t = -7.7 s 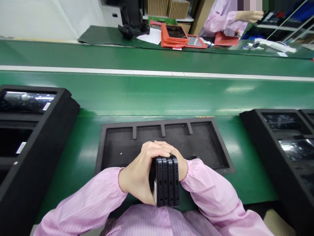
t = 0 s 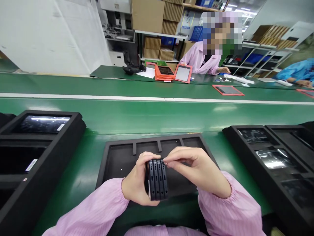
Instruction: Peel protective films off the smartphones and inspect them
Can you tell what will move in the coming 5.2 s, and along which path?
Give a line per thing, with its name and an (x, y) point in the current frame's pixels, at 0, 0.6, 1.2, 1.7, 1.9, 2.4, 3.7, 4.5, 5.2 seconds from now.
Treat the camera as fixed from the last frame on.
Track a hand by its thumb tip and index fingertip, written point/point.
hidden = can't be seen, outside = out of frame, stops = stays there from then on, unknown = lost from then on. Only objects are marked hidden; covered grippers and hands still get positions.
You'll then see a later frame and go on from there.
right hand: (169, 162)/(163, 164) (169, 168)/(162, 172) (170, 167)/(160, 169) (167, 170)/(160, 171) (165, 165)/(159, 169) (166, 163)/(162, 166) (167, 173)/(166, 169) (169, 171)/(170, 178) (169, 174)/(171, 179)

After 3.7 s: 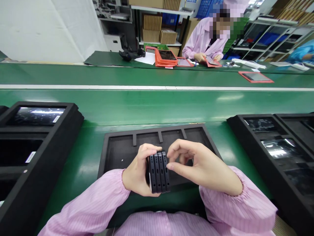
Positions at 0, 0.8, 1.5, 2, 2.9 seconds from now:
stack of dark smartphones: (159, 172) (160, 172) (160, 172) (160, 172) (170, 187)
left hand: (163, 190)/(156, 151) (164, 191)/(156, 151) (165, 190)/(157, 150) (165, 190)/(158, 151) (173, 205)/(172, 167)
right hand: (169, 165)/(168, 161) (171, 162)/(172, 169) (171, 165)/(174, 171) (170, 163)/(175, 170) (169, 169)/(186, 174)

